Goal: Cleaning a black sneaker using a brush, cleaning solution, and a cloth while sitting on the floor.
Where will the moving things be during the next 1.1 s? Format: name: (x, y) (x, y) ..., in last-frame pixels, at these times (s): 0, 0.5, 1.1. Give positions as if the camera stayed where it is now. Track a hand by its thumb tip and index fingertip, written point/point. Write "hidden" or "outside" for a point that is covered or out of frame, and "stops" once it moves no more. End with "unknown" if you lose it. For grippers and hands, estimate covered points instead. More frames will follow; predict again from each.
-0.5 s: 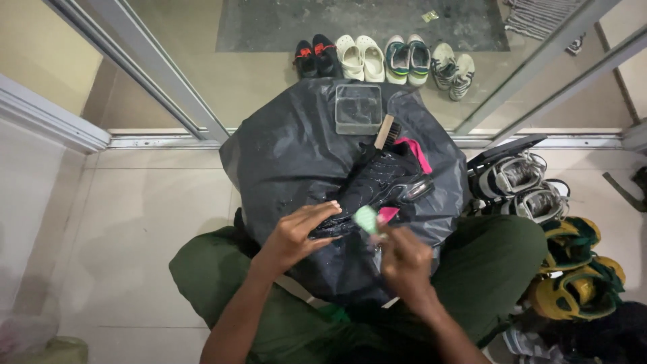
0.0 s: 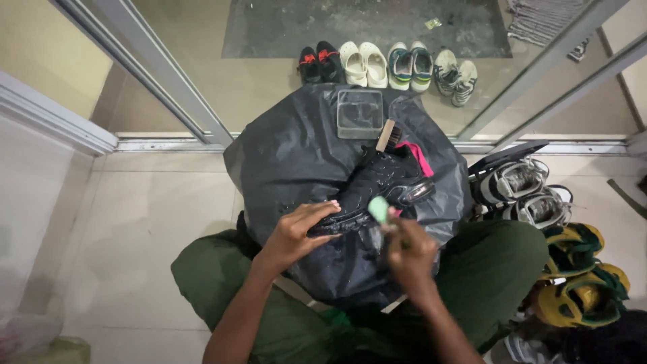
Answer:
mint green scrub brush: (379, 210) (362, 216) (410, 187)
right hand: (397, 229)/(387, 217) (371, 232)/(367, 223) (419, 205)/(415, 199)

